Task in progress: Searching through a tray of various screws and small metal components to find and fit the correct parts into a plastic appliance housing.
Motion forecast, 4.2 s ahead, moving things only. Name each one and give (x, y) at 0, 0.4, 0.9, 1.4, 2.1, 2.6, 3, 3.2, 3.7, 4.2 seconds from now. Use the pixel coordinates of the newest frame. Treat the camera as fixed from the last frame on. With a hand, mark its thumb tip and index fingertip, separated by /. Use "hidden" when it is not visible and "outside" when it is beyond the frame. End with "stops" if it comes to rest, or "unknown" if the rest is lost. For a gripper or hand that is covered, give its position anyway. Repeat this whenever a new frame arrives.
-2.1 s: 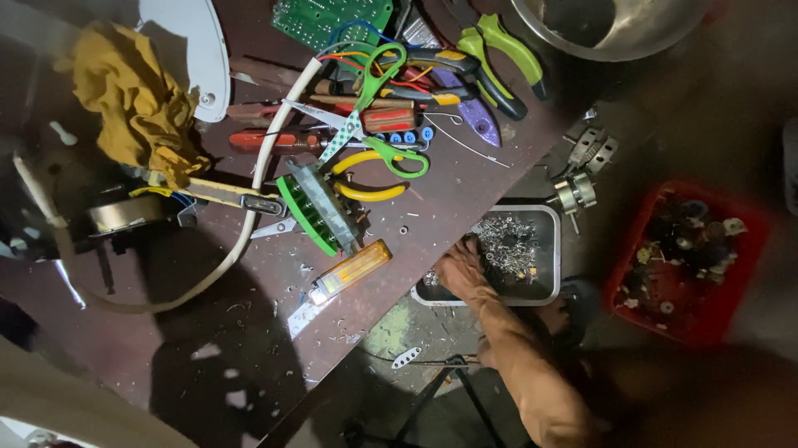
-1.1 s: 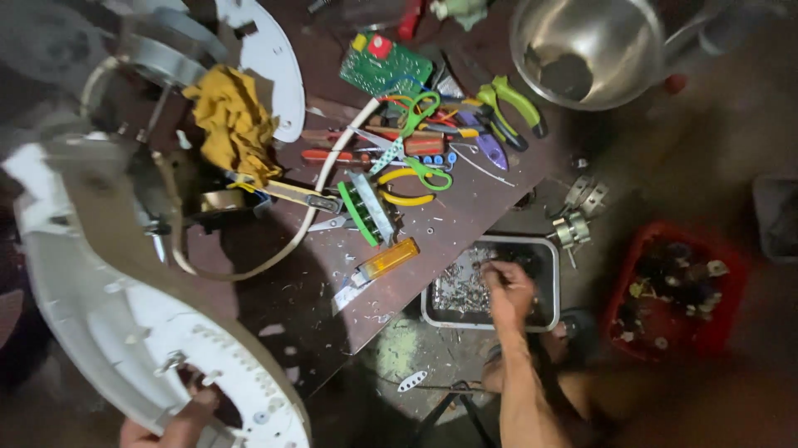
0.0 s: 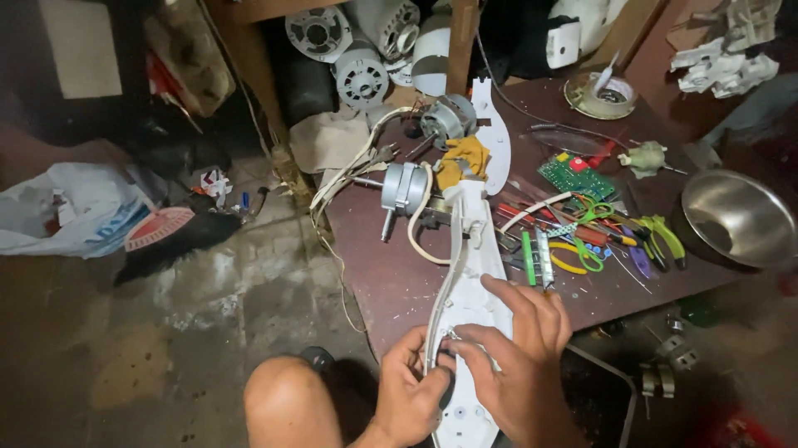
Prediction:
white plastic fan housing: (471, 305) (472, 307) (477, 304) (459, 315) (440, 290) (438, 288) (441, 288) (443, 286) (446, 289) (441, 294)
switch assembly with green buttons: (537, 259) (537, 259) (537, 259) (537, 259) (522, 256) (502, 342) (447, 348) (446, 346) (441, 344) (439, 351)
left hand: (444, 364)/(452, 345) (444, 375)/(459, 352) (449, 373)/(459, 350) (442, 365)/(449, 347) (425, 347)/(424, 306) (429, 357)/(431, 314) (424, 371)/(432, 310) (421, 373)/(433, 311) (440, 353)/(438, 327) (440, 342)/(434, 321)
right hand: (453, 343)/(459, 338) (456, 345)/(459, 337) (460, 348)/(461, 344) (553, 307)/(552, 289) (514, 275)/(545, 258) (494, 368)/(509, 359) (444, 375)/(464, 365) (443, 373)/(460, 363) (456, 383)/(450, 363) (470, 390)/(457, 359)

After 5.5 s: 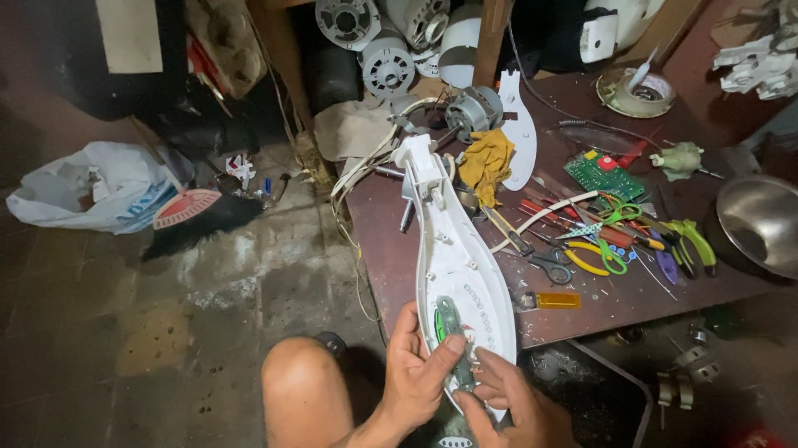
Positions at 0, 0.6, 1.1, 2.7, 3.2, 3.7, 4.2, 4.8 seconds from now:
white plastic fan housing: (456, 276) (454, 275) (442, 278) hidden hidden (360, 256) (464, 261) (466, 260)
switch assembly with green buttons: (451, 341) (448, 340) (447, 338) hidden hidden (375, 328) (458, 313) (459, 326)
left hand: (457, 339)/(445, 311) (453, 339)/(443, 309) (441, 337)/(432, 323) unknown
right hand: (457, 398)/(476, 350) (459, 387)/(466, 351) (469, 393)/(479, 362) (549, 401)/(545, 393) (546, 403)/(540, 396) (526, 381)/(526, 384) (573, 370)/(578, 383) (485, 327)/(487, 315)

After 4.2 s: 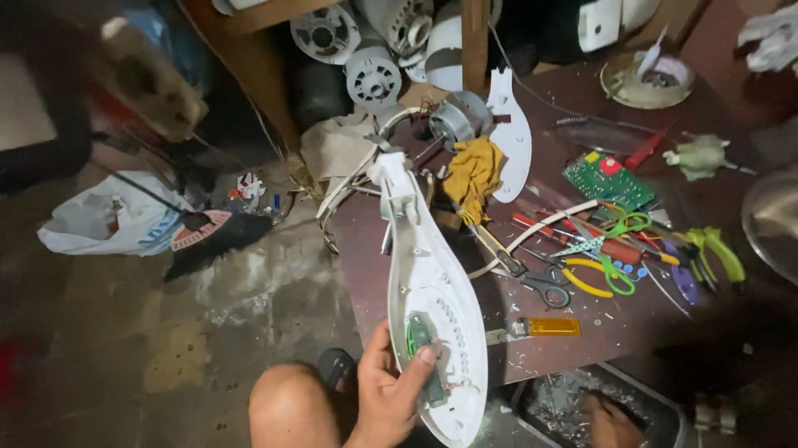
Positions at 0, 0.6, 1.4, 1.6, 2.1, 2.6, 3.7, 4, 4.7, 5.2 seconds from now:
white plastic fan housing: (430, 296) (427, 298) (414, 301) (418, 301) (417, 291) (419, 291) (426, 306) (422, 302) (427, 305) (433, 306)
switch assembly with green buttons: (424, 356) (421, 372) (411, 390) (413, 389) (411, 387) (406, 388) (410, 396) (407, 394) (409, 397) (412, 400)
left hand: (429, 351)/(418, 322) (431, 383)/(413, 337) (420, 402)/(402, 360) (423, 401)/(401, 361) (420, 397)/(402, 363) (421, 396)/(406, 368) (428, 402)/(415, 358) (426, 401)/(414, 359) (424, 406)/(412, 363) (422, 409)/(417, 370)
right hand: (587, 396)/(595, 409) (439, 381)/(442, 366) (424, 380)/(428, 387) (427, 382)/(429, 371) (418, 382)/(429, 389) (410, 374)/(429, 400) (407, 423)/(405, 375) (402, 424)/(415, 384) (402, 421)/(421, 383) (403, 420)/(424, 385)

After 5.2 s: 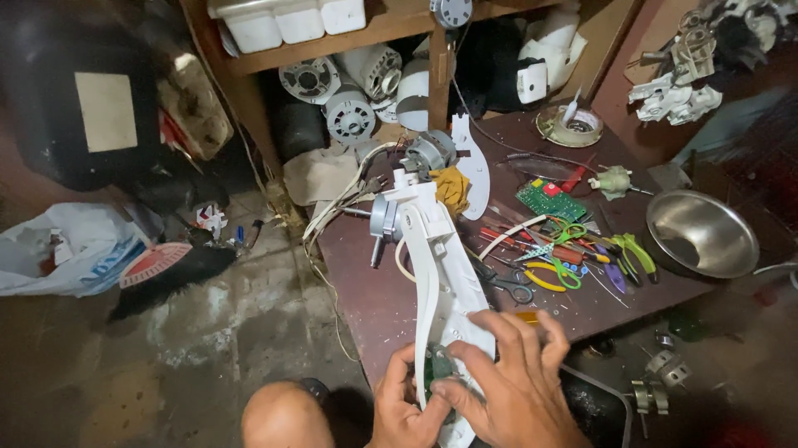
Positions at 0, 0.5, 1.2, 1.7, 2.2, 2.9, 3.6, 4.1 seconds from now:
white plastic fan housing: (445, 296) (445, 296) (430, 316) (417, 305) (415, 292) (474, 305) (455, 295) (428, 286)
switch assembly with green buttons: (439, 372) (439, 373) (430, 363) (417, 361) (410, 348) (465, 331) (443, 323) (408, 317)
left hand: (445, 383)/(435, 352) (449, 384)/(431, 349) (425, 353)/(425, 327) (410, 356)/(412, 343) (393, 337)/(407, 332) (451, 326)/(469, 316) (447, 371)/(417, 300) (406, 356)/(383, 314)
right hand: (439, 383)/(453, 353) (432, 400)/(449, 353) (450, 416)/(443, 396) (448, 416)/(445, 395) (575, 422)/(574, 375) (496, 417)/(504, 360) (592, 385)/(599, 356) (562, 430)/(555, 421)

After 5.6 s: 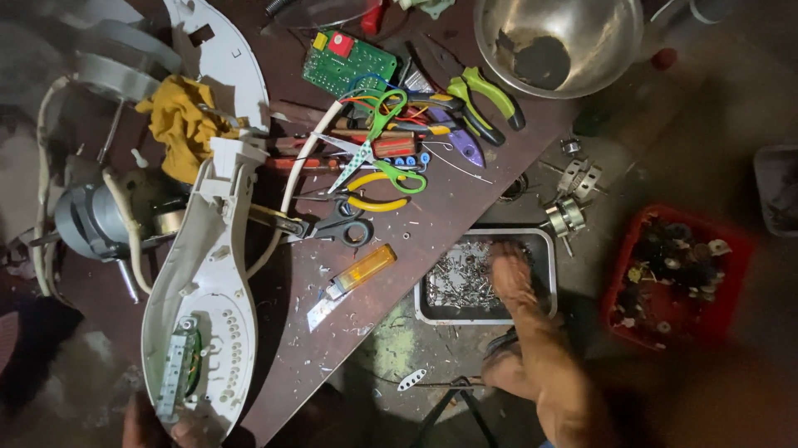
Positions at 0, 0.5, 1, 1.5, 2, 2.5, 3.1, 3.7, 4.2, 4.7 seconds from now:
white plastic fan housing: (206, 296) (197, 307) (212, 317) (230, 324) (223, 343) (222, 342) (205, 360) (211, 349) (210, 345) (190, 362)
switch assembly with green buttons: (180, 367) (181, 372) (203, 373) (224, 385) (209, 401) (209, 397) (207, 398) (194, 408) (196, 397) (199, 394)
left hand: (188, 410)/(173, 381) (176, 436)/(166, 407) (200, 442)/(210, 403) outside/(241, 412) outside/(236, 414) outside/(238, 410) outside/(234, 415) outside/(223, 421) outside/(226, 419) outside/(226, 420)
right hand: (494, 269)/(491, 243) (508, 281)/(506, 272) (460, 336)/(462, 320) (313, 421)/(316, 403) (287, 428)/(281, 402) (290, 420)/(274, 412) outside/(256, 441) (272, 430)/(264, 415) (290, 429)/(278, 407) outside/(234, 430)

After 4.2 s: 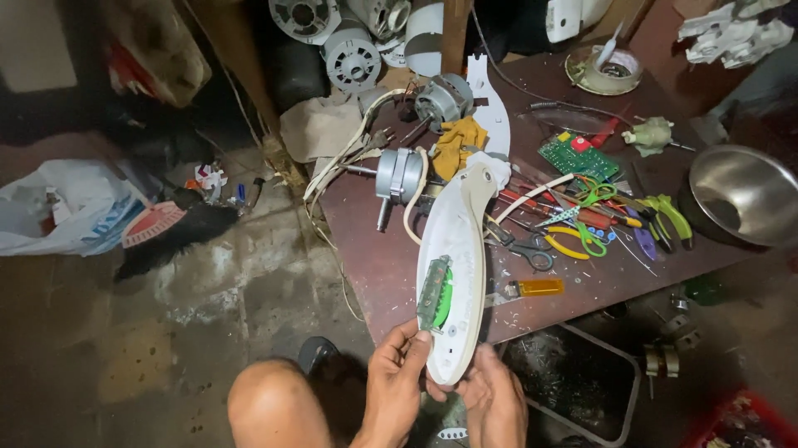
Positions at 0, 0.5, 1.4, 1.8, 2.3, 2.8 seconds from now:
white plastic fan housing: (455, 268) (455, 267) (457, 266) (461, 250) (433, 254) (430, 248)
switch assembly with green buttons: (435, 294) (436, 293) (434, 293) (424, 296) (412, 292) (410, 288)
left hand: (428, 336)/(434, 322) (428, 337)/(433, 322) (428, 342)/(424, 321) (418, 337)/(414, 324) (404, 331)/(405, 331) (406, 333)/(399, 315)
right hand: (482, 350)/(459, 338) (442, 364)/(459, 325) (453, 363)/(467, 336) (470, 365)/(487, 328) (624, 368)/(624, 349) (641, 385)/(639, 383)

